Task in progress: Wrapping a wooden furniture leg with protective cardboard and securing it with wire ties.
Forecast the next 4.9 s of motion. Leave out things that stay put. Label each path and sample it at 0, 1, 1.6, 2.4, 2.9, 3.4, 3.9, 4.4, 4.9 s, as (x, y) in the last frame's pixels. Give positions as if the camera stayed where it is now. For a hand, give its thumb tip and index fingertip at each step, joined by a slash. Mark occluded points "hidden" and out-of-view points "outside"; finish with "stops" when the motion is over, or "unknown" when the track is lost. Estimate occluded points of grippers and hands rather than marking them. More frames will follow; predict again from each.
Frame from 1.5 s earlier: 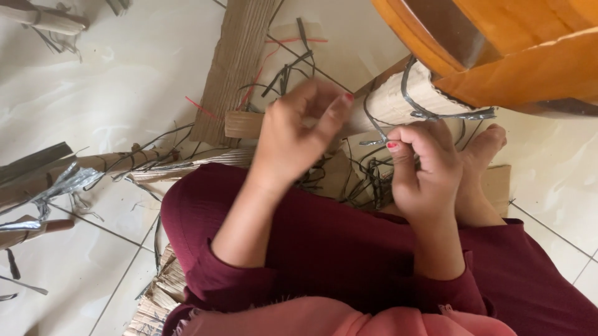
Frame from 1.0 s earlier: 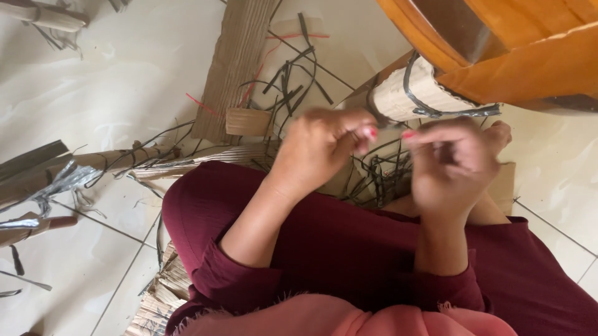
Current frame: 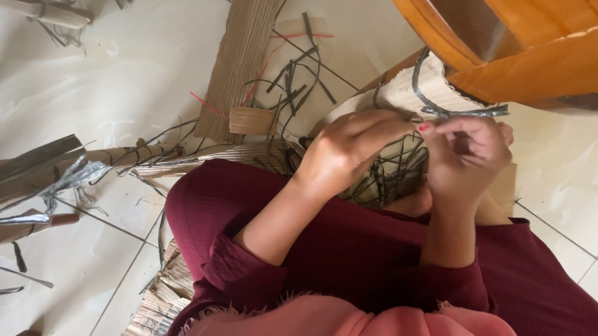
dark gray plastic tie: (381, 105) (376, 97) (377, 106) (374, 103) (394, 124) (389, 118) stops
left hand: (381, 128)/(409, 122) (397, 128)/(403, 110) (388, 128)/(399, 119) (385, 123)/(408, 110) (391, 124)/(382, 98) (391, 133)/(365, 92) (382, 131)/(354, 107) (384, 135)/(359, 120) (359, 134)/(350, 116)
right hand: (423, 119)/(439, 128) (410, 132)/(417, 123) (413, 127)/(406, 130) (432, 131)/(402, 131) (413, 127)/(400, 126) (406, 129)/(402, 128) (400, 123)/(394, 127) (411, 119)/(421, 132) (425, 121)/(436, 118)

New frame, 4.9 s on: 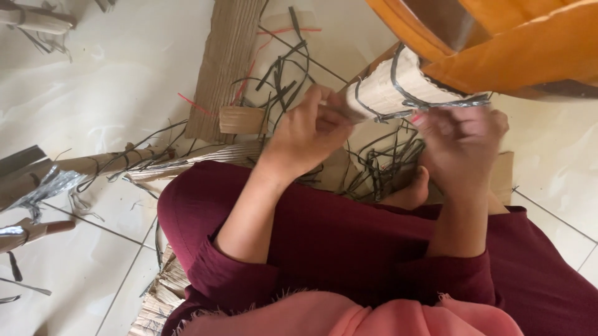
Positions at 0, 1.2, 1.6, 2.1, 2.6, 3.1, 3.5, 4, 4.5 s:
thin black plastic tie: hidden (334, 159) (353, 148) (349, 148) (364, 123) (340, 82) (331, 104) (343, 102) (339, 103)
left hand: (348, 129)/(338, 111) (331, 151)/(337, 145) (339, 152)/(343, 155) (325, 139)/(328, 156) (288, 109)/(288, 121) (326, 87)/(345, 52) (320, 101)/(324, 88) (360, 144)/(358, 144) (370, 138)/(382, 130)
right hand: (415, 113)/(425, 109) (338, 164)/(338, 160) (367, 151)/(365, 147) (366, 153)/(360, 147) (446, 129)/(441, 126) (423, 122)/(449, 133) (400, 111)/(411, 132) (389, 124)/(394, 140) (374, 137)/(376, 142)

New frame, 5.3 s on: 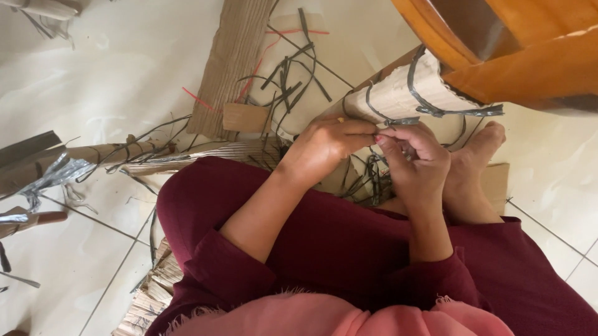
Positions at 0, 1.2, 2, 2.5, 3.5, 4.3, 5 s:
thin black plastic tie: (344, 105) (359, 125) (353, 126) (356, 126) (368, 127) (346, 107) (372, 131)
left hand: (369, 135)/(379, 138) (354, 118)/(350, 114) (359, 146)/(362, 143) (346, 133)/(351, 132) (349, 127)/(356, 123) (369, 140)/(373, 144) (367, 133)/(373, 140)
right hand: (379, 134)/(387, 132) (372, 138)/(357, 133) (372, 140)/(363, 136) (391, 131)/(412, 129) (379, 137)/(393, 134) (378, 137)/(391, 131) (373, 147)/(387, 136)

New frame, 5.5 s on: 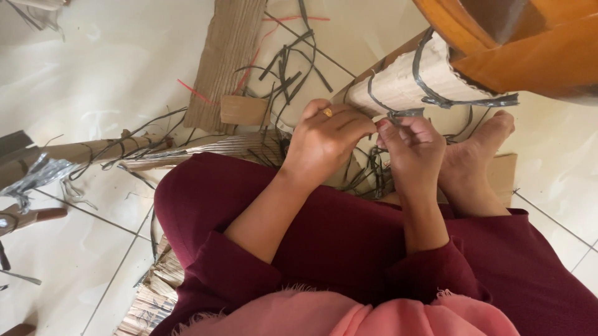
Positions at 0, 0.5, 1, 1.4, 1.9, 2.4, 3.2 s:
left hand: (365, 122)/(372, 129) (361, 118)/(363, 114) (362, 123)/(360, 120) (360, 139)/(361, 129) (362, 126)/(357, 114) (359, 125)/(359, 108) (345, 122)/(339, 120)
right hand: (383, 124)/(387, 125) (365, 124)/(367, 130) (362, 124)/(368, 119) (368, 122)/(367, 128) (374, 122)/(370, 126) (362, 126)/(364, 123) (382, 124)/(404, 122)

